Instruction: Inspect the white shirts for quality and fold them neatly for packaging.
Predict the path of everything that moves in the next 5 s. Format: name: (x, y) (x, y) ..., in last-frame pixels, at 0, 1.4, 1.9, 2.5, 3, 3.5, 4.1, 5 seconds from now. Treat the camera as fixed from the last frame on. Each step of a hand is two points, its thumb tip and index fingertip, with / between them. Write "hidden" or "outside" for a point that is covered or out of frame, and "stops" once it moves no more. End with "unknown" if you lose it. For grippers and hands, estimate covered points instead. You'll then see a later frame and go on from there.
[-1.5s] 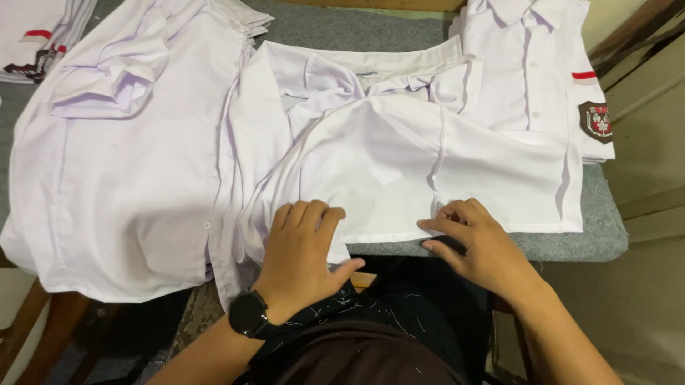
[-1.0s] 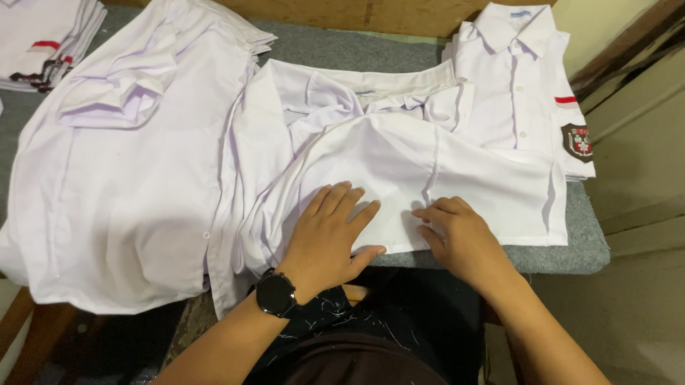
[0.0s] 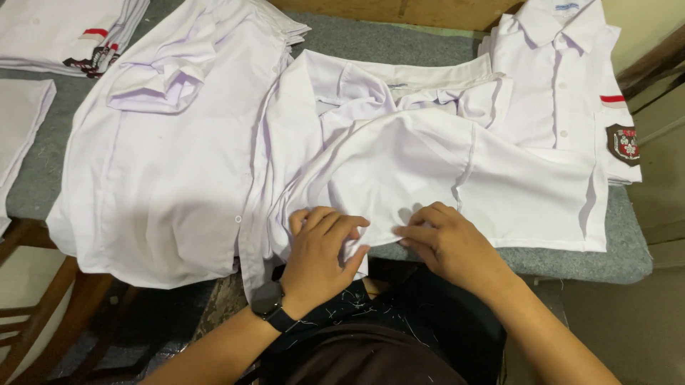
white short-sleeved shirt: (412, 163) (418, 149) (416, 148) (417, 147) (414, 143) (415, 148) stops
left hand: (367, 247)/(368, 227) (326, 192)/(335, 190) (346, 212)/(335, 196) (335, 197)/(326, 206) (334, 197)/(332, 203) (342, 221)/(336, 205) (314, 238)/(333, 196) (372, 240)/(362, 186)
right hand: (403, 244)/(392, 232) (428, 190)/(411, 182) (446, 191)/(434, 181) (410, 207)/(406, 204) (385, 277)/(402, 274) (386, 236)/(385, 228) (396, 209)/(393, 206) (373, 219)/(374, 217)

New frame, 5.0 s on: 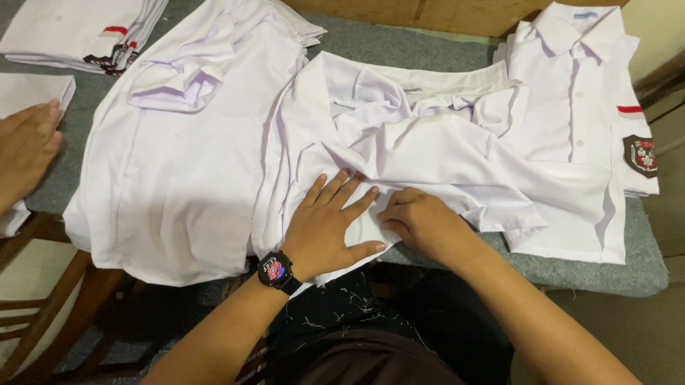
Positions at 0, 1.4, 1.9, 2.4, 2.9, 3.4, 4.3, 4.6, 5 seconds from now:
white short-sleeved shirt: (428, 158) (417, 158) (421, 157) (422, 156) (438, 158) (449, 152) (432, 149) stops
left hand: (384, 246)/(375, 191) (360, 217)/(341, 159) (362, 216)/(340, 158) (355, 210)/(343, 164) (320, 158)/(303, 145) (388, 168)/(385, 151) (340, 199)/(342, 208) stops
right hand: (386, 225)/(386, 223) (385, 228)/(377, 216) (372, 174)/(371, 171) (384, 285)/(374, 270) (409, 223)/(404, 223) (451, 208)/(436, 189) (393, 191)/(394, 191) (402, 219)/(404, 218) (391, 210)/(389, 203)

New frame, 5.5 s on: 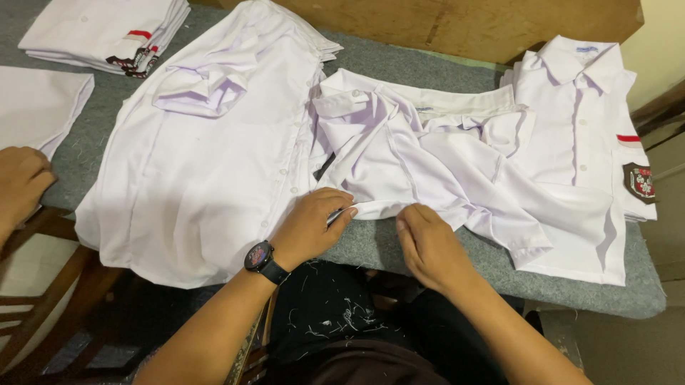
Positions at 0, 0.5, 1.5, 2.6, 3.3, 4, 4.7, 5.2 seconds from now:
left hand: (351, 209)/(351, 217) (354, 212)/(355, 207) (349, 210)/(352, 217) (372, 171)/(356, 162) (375, 155)/(374, 162) stops
right hand: (399, 223)/(399, 229) (361, 283)/(359, 280) (367, 273)/(368, 268) (389, 189)/(397, 179) (397, 173)/(402, 168) (416, 171)/(408, 183) (391, 206)/(386, 198) (391, 202)/(396, 204)

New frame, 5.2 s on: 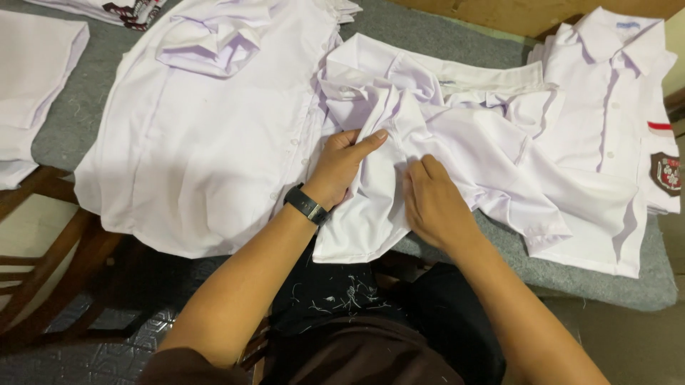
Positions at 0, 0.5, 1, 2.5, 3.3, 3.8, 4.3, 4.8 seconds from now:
white short-sleeved shirt: (456, 148) (457, 148) (470, 153) (472, 150) (464, 156) (484, 138) (506, 98) (484, 101)
left hand: (389, 133)/(386, 140) (382, 135)/(388, 138) (381, 158)/(337, 203) (409, 192)/(422, 175) (382, 173)/(385, 165) (390, 117)/(415, 115) (484, 53)/(494, 61) (459, 92)/(463, 109)
right hand: (406, 181)/(410, 184) (398, 273)/(389, 258) (430, 180)/(426, 193) (450, 200)/(446, 202) (541, 188)/(536, 200) (570, 151)/(566, 154) (627, 43)/(625, 45) (502, 110)/(517, 86)

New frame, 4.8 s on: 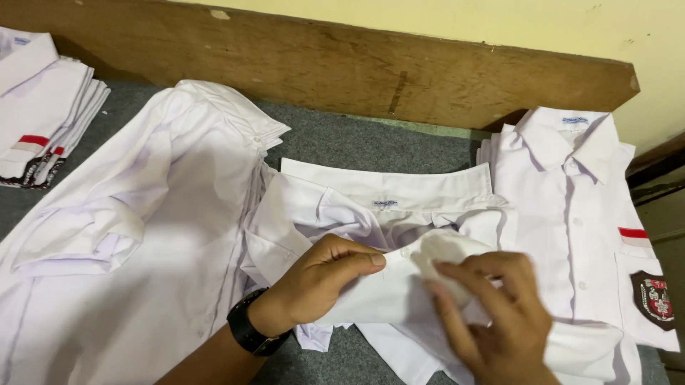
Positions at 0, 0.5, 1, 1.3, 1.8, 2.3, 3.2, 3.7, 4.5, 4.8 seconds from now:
white short-sleeved shirt: (412, 267) (410, 259) (407, 275) (407, 259) (399, 270) (399, 266) (409, 252) (411, 246) stops
left hand: (381, 259)/(390, 275) (386, 262)/(396, 204) (371, 246)/(383, 193) (397, 309)/(408, 220) (346, 267)/(335, 270) (328, 257)/(319, 255) (309, 207)/(306, 215) (312, 204)/(300, 166) (349, 282)/(347, 268) (354, 283)/(353, 280)
right hand: (432, 286)/(444, 260) (388, 282)/(396, 265) outside/(370, 371) (387, 337)/(406, 245) (463, 262)/(469, 277) (502, 237)/(501, 254) (543, 211)/(553, 237) (541, 196)/(543, 219) (383, 272)/(384, 266) (355, 288)/(363, 273)

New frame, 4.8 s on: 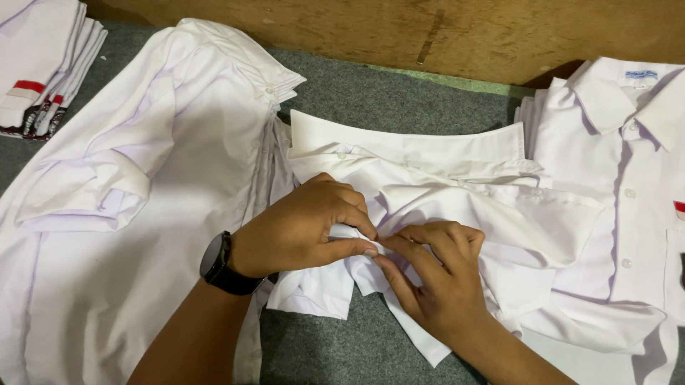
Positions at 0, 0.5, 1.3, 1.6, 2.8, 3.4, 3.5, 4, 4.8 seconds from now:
white short-sleeved shirt: (439, 214) (436, 224) (433, 228) (435, 224) (436, 219) stops
left hand: (377, 253)/(375, 248) (374, 244)/(372, 237) (377, 201)/(376, 209) (376, 200)/(373, 208) (393, 227)/(392, 226) (380, 204)/(410, 171) (372, 234)/(414, 227) (365, 222)/(370, 228) (357, 208)/(362, 214)
right hand: (377, 257)/(387, 242) (383, 286)/(383, 277) (409, 271)/(411, 260) (405, 261)/(412, 277) (435, 235)/(422, 248) (434, 248)/(433, 231) (435, 247)/(438, 229) (414, 255)/(420, 234) (368, 333)/(380, 332)

